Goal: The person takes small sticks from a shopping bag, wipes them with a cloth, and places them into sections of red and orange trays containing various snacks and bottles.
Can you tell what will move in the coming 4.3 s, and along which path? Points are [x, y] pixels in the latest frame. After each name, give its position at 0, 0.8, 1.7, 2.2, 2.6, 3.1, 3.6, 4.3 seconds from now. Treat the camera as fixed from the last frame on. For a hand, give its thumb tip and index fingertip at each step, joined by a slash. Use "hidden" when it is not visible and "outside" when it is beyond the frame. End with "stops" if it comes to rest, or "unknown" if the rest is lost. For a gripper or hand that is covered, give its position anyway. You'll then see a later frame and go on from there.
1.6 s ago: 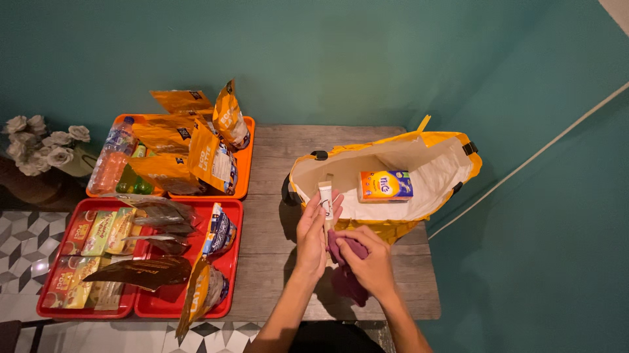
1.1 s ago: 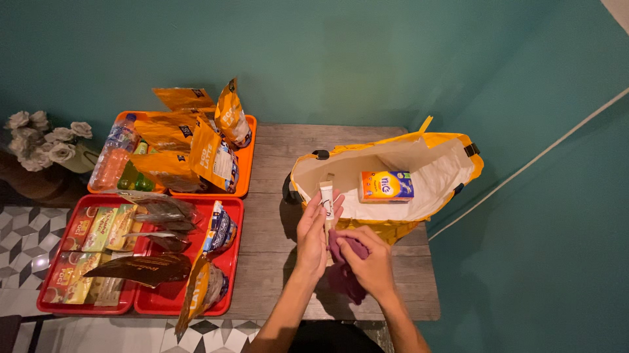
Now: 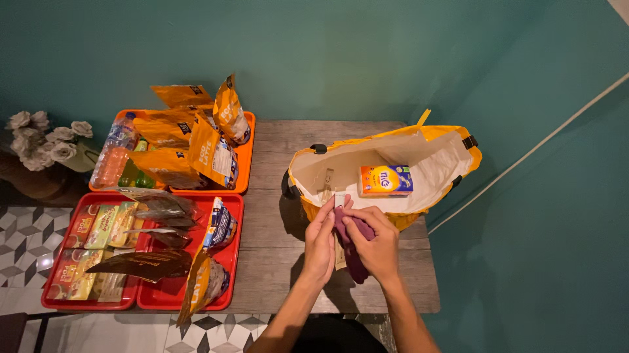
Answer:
white and tan stick sachet: [339, 231] [338, 236] [327, 223] [325, 219] [326, 218] [322, 214] [329, 221] [328, 224]
purple cloth: [354, 245] [356, 237] [345, 255] [346, 261] [347, 261] [344, 275] [344, 262] [346, 257]
left hand: [331, 213]/[338, 196] [335, 219]/[342, 201] [319, 207]/[326, 189] [318, 203]/[324, 184] [320, 203]/[325, 185] [315, 202]/[313, 181] [325, 208]/[327, 189] [323, 205]/[329, 195]
right hand: [348, 220]/[349, 210] [353, 211]/[352, 198] [338, 229]/[338, 217] [341, 233]/[342, 224] [341, 238]/[342, 229] [331, 262]/[332, 245] [337, 243]/[338, 230] [338, 239]/[340, 226]

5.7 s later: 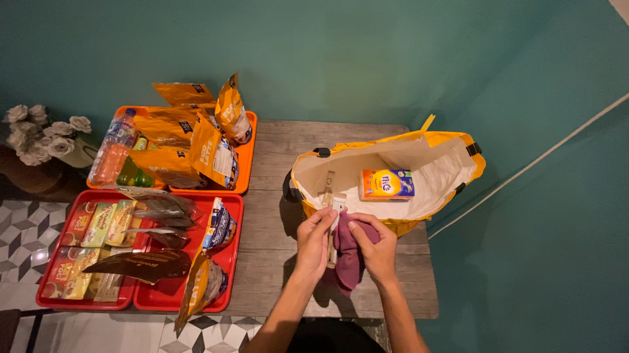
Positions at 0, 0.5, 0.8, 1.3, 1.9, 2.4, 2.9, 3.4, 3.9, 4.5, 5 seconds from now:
white and tan stick sachet: [334, 233] [325, 218] [323, 218] [317, 218] [325, 219] [326, 220] [338, 232] [343, 238] [345, 240] stops
purple cloth: [350, 249] [345, 271] [345, 269] [350, 267] [352, 263] [351, 261] [357, 255] [360, 250] [363, 245] stops
left hand: [331, 213]/[338, 207] [318, 198]/[323, 192] [314, 197]/[320, 191] [304, 198]/[315, 191] [316, 200]/[326, 188] [316, 202]/[329, 188] [331, 212]/[343, 200] [330, 213]/[352, 206] [338, 218]/[350, 198] [343, 222]/[353, 201] [345, 224]/[352, 202]
right hand: [350, 226]/[350, 219] [342, 244]/[339, 239] [342, 245]/[339, 239] [341, 250]/[342, 239] [339, 252]/[338, 238] [338, 248]/[338, 235] [344, 242]/[344, 229] [350, 231]/[353, 220] [356, 224]/[358, 213] stops

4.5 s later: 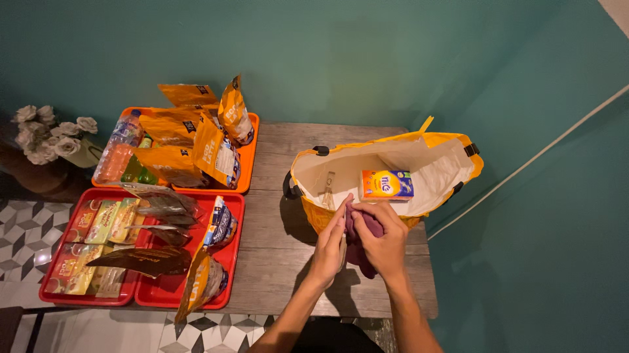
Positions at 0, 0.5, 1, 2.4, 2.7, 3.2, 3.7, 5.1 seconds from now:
white and tan stick sachet: [344, 237] [344, 238] [338, 239] [338, 237] [331, 234] [314, 223] [299, 214] [294, 230]
purple cloth: [362, 238] [361, 240] [357, 246] [355, 240] [348, 248] [334, 265] [330, 277] [316, 267]
left hand: [340, 217]/[351, 198] [342, 220]/[350, 198] [335, 218]/[343, 196] [332, 219]/[342, 197] [327, 215]/[336, 193] [304, 201]/[312, 181] [285, 197]/[295, 178] [294, 216]/[296, 196]
right hand: [355, 214]/[358, 205] [355, 217]/[356, 205] [352, 220]/[354, 210] [350, 214]/[353, 203] [340, 222]/[346, 210] [323, 243]/[331, 229] [319, 253]/[325, 242] [318, 273]/[320, 258]

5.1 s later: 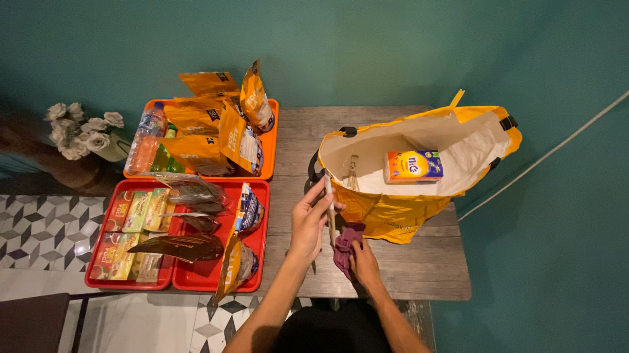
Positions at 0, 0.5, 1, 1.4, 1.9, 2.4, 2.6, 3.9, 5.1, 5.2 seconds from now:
white and tan stick sachet: [330, 211] [339, 217] [369, 225] [380, 224] [377, 211] [357, 202] [330, 203] [261, 244] [176, 254] [159, 256]
left hand: [330, 196]/[329, 177] [347, 210]/[344, 188] [377, 233]/[372, 201] [371, 240]/[367, 212] [345, 229]/[343, 215] [332, 233]/[331, 224] [314, 243]/[312, 234] [250, 266]/[255, 255] [166, 272]/[173, 264] [148, 273]/[155, 264]
right hand: [349, 255]/[351, 240] [347, 246]/[351, 233] [384, 216]/[377, 209] [409, 207]/[402, 203] [419, 198]/[411, 192] [367, 204]/[366, 195] [335, 212]/[335, 200] [264, 255]/[268, 242] [179, 263]/[185, 252] [163, 264]/[168, 254]

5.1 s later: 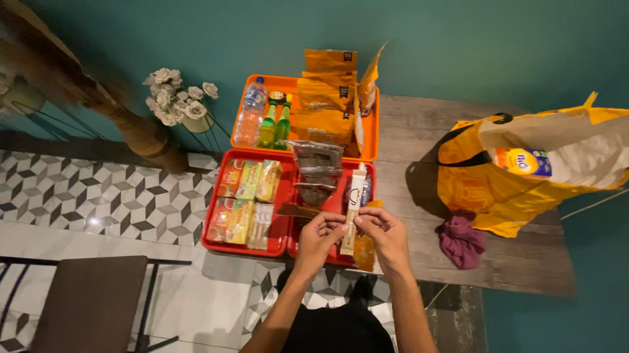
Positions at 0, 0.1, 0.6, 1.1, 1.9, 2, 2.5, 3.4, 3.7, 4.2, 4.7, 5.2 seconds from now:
white and tan stick sachet: [353, 212] [337, 211] [287, 209] [285, 216] [267, 234] [265, 234] [278, 228] [275, 226] stops
left hand: [346, 227]/[346, 221] [329, 226]/[329, 219] [279, 222]/[281, 217] [277, 229]/[280, 223] [262, 245]/[265, 240] [260, 244]/[262, 240] [266, 246]/[269, 236] [267, 243]/[272, 222] [265, 248]/[273, 225] stops
right hand: [360, 219]/[359, 211] [343, 220]/[343, 211] [291, 222]/[292, 210] [288, 231]/[290, 215] [270, 249]/[272, 233] [269, 248]/[271, 233] [284, 243]/[288, 233] [279, 240]/[281, 222] [278, 237]/[281, 221] [272, 241]/[276, 224] stops

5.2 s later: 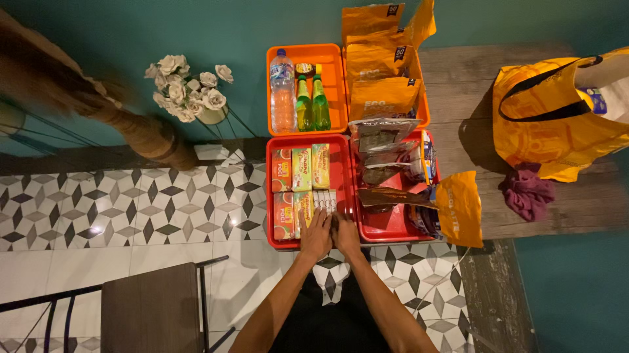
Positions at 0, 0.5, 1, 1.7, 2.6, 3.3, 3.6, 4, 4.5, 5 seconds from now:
left hand: [329, 235]/[329, 213] [331, 233]/[330, 212] [332, 231]/[330, 213] [331, 235]/[331, 214] [317, 253]/[315, 230] [361, 243]/[356, 215] [402, 232]/[392, 205] [420, 232]/[410, 206] [430, 244]/[422, 218] [456, 242]/[452, 215]
right hand: [334, 228]/[333, 210] [335, 225]/[333, 211] [335, 227]/[334, 211] [335, 229]/[334, 218] [356, 252]/[360, 239] [401, 253]/[409, 233] [443, 249]/[448, 226] [472, 248]/[474, 223] [479, 251]/[483, 227] [509, 252]/[518, 229]

